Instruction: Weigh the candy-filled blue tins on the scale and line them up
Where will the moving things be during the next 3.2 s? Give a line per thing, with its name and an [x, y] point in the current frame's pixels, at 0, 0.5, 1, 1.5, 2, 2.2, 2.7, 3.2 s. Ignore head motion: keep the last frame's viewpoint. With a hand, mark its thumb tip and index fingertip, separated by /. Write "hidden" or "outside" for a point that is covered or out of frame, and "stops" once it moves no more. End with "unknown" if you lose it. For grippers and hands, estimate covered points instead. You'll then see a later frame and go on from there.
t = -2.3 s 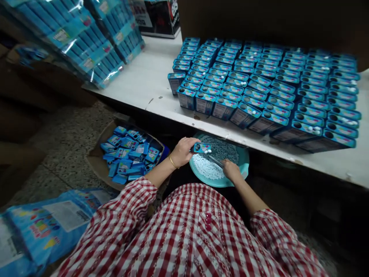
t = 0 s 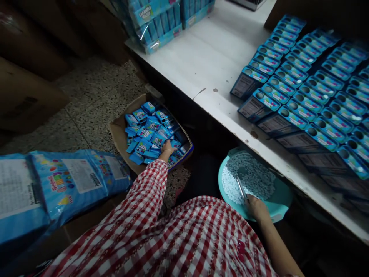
blue candy tin: [173, 145] [194, 160] [230, 171] [231, 170] [240, 170] [240, 172] [238, 169] [234, 166]
narrow metal scoop: [242, 190] [264, 177] [239, 177] [245, 185] [269, 189] [269, 189] [271, 189] [239, 181]
left hand: [178, 149]/[173, 141] [197, 160]/[193, 152] [236, 173]/[229, 163] [235, 176]/[228, 163] [240, 176]/[242, 166] [239, 176]/[244, 169] [238, 175]/[238, 166] [237, 174]/[231, 161]
right hand: [247, 199]/[245, 201] [267, 194]/[263, 194] [246, 189]/[241, 183] [255, 198]/[247, 192] [286, 205]/[274, 199] [287, 203]/[275, 199] [291, 205]/[279, 197] [243, 190]/[238, 183]

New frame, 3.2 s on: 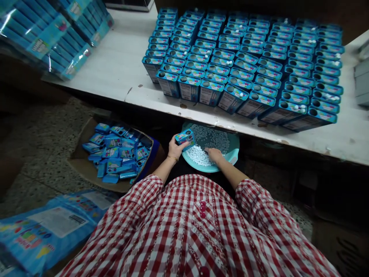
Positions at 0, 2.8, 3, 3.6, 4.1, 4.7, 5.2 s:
narrow metal scoop: [204, 149] [206, 141] [206, 142] [214, 143] [203, 152] [204, 150] [206, 144]
left hand: [189, 143]/[182, 136] [191, 145]/[189, 139] [190, 145]/[189, 139] [188, 145]/[184, 137] [187, 147]/[181, 139] [186, 147]/[182, 139] [188, 147]/[187, 140]
right hand: [208, 155]/[204, 152] [217, 143]/[212, 144] [218, 143]/[215, 144] [223, 146]/[219, 145] [209, 157]/[205, 154] [212, 154]/[208, 152] [218, 147]/[214, 147]

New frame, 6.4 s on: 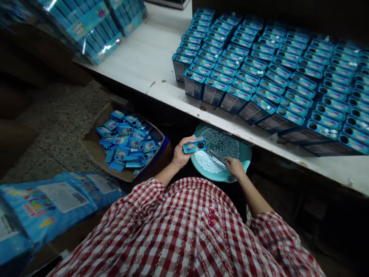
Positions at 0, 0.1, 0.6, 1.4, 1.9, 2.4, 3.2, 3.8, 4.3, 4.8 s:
blue candy tin: [194, 146] [186, 136] [174, 78] [176, 73] stops
blue candy tin: hidden hidden hidden hidden [137, 138] [131, 141] [181, 164] [184, 157] [190, 146] [203, 147]
narrow metal scoop: [217, 156] [219, 158] [221, 160] [222, 159] [222, 163] [221, 161] [225, 150] [212, 154] [209, 158] [223, 151]
left hand: [198, 151]/[193, 141] [192, 141]/[184, 131] [180, 90]/[168, 75] [145, 152]/[140, 147] [144, 144]/[138, 137] [134, 145]/[126, 140] [180, 162]/[180, 157] [186, 162]/[184, 156] [192, 151]/[188, 143] [204, 151]/[202, 143]
right hand: [226, 162]/[223, 160] [227, 162]/[224, 161] [227, 164]/[224, 162] [227, 163]/[225, 163] [227, 166]/[225, 166] [227, 166]/[225, 166] [232, 156]/[230, 153] [216, 160]/[212, 159] [218, 164]/[212, 161] [237, 158]/[229, 156]

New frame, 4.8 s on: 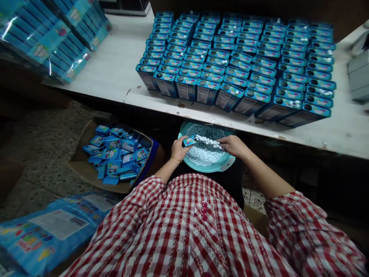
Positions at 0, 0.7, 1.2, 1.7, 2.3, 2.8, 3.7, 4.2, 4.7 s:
blue candy tin: [190, 142] [184, 140] [182, 137] [186, 139] [190, 142] [187, 141] [188, 142] [187, 141] [184, 140]
narrow metal scoop: [209, 142] [214, 140] [211, 141] [207, 142] [205, 141] [210, 142] [206, 141] [207, 138] [200, 152]
left hand: [191, 146]/[189, 138] [187, 144]/[182, 137] [186, 143]/[180, 136] [188, 144]/[185, 137] [191, 146]/[191, 139] [188, 145]/[185, 138] [189, 145]/[187, 138] [188, 144]/[185, 138] [187, 144]/[182, 138]

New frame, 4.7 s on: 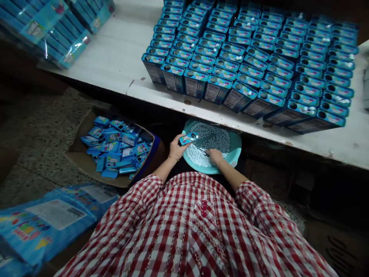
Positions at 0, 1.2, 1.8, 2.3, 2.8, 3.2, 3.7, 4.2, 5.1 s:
blue candy tin: [189, 138] [192, 142] [191, 139] [182, 141] [182, 142] [182, 142] [189, 144] [183, 141] [146, 89]
narrow metal scoop: [203, 151] [211, 141] [219, 139] [213, 150] [204, 152] [211, 148] [210, 147] [215, 149] [210, 149]
left hand: [191, 143]/[186, 136] [192, 146]/[191, 138] [193, 145]/[189, 137] [188, 147]/[184, 138] [187, 147]/[182, 138] [185, 147]/[181, 139] [189, 148]/[187, 140] [184, 145]/[183, 137] [151, 91]/[138, 88]
right hand: [209, 155]/[205, 154] [225, 145]/[217, 143] [234, 144]/[225, 140] [224, 153]/[218, 150] [213, 155]/[209, 154] [222, 154]/[216, 151] [225, 151]/[215, 147] [227, 154]/[220, 150] [220, 160]/[215, 156]

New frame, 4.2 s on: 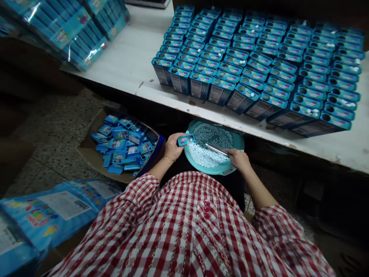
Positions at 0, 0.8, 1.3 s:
blue candy tin: [186, 140] [153, 90] hidden
left hand: [187, 144]/[186, 136] [158, 92]/[146, 89] unknown
right hand: [229, 155]/[222, 151] [222, 161]/[217, 157] [228, 161]/[226, 154]

